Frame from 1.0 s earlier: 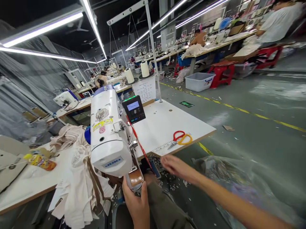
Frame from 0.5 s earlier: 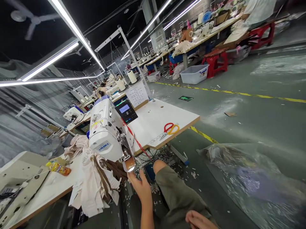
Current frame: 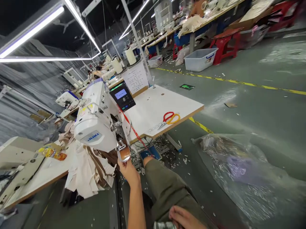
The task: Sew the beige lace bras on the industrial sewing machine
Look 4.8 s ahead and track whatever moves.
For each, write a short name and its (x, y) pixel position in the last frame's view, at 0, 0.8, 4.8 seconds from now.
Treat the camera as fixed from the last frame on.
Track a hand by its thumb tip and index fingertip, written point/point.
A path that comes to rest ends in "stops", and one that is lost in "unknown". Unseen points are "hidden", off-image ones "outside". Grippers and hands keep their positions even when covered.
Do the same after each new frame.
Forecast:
small metal bobbin case: hidden (139, 197) (121, 223)
left hand: (127, 154)/(123, 150) (144, 202)/(139, 193) (126, 213)/(127, 210)
right hand: (168, 209)/(173, 220) (137, 191)/(139, 193) unknown

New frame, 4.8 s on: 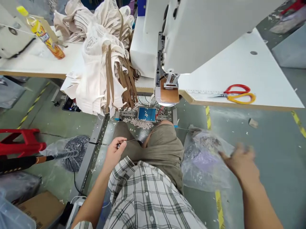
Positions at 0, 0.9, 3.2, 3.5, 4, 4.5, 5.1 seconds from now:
small metal bobbin case: (118, 146) (143, 150) (123, 138) (147, 140) (155, 148) (156, 149) (155, 141)
thread snips on a red cord: hidden hidden (208, 145) (179, 141) (163, 147) (164, 146) (173, 146)
left hand: (125, 142)/(126, 140) (139, 144)/(140, 134) (122, 131)/(125, 122) (151, 139)/(152, 122) (158, 150)/(160, 131) (158, 150)/(158, 126) (157, 144)/(155, 141)

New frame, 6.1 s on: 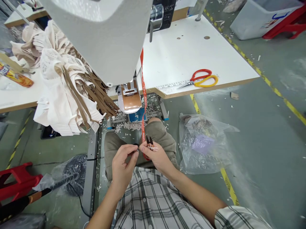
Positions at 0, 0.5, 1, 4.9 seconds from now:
small metal bobbin case: (136, 147) (135, 149) (131, 123) hidden
thread snips on a red cord: (150, 143) (154, 137) (142, 124) (151, 92)
left hand: (136, 154)/(138, 148) (137, 150)/(135, 145) (130, 121)/(128, 124) (69, 101)/(63, 98)
right hand: (140, 146)/(141, 151) (146, 138)/(144, 142) (133, 125)/(131, 122) outside

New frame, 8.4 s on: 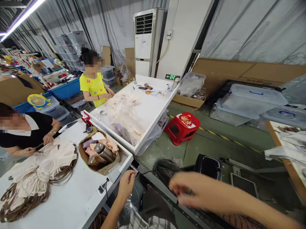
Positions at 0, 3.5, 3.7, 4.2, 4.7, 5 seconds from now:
left hand: (133, 173)/(136, 173) outside outside outside outside outside
right hand: (174, 195)/(169, 190) outside outside outside outside outside

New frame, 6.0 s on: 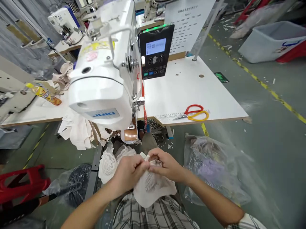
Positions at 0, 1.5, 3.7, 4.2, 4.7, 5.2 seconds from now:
beige lace bra: (151, 181) (131, 145) (132, 141) (132, 144) (140, 137) (137, 162)
left hand: (147, 162)/(138, 171) (118, 131)/(111, 137) unknown
right hand: (149, 171)/(145, 156) (139, 159)/(133, 150) (134, 129)/(140, 131) (149, 135)/(138, 136) (158, 128)/(156, 126) (132, 150)/(134, 157)

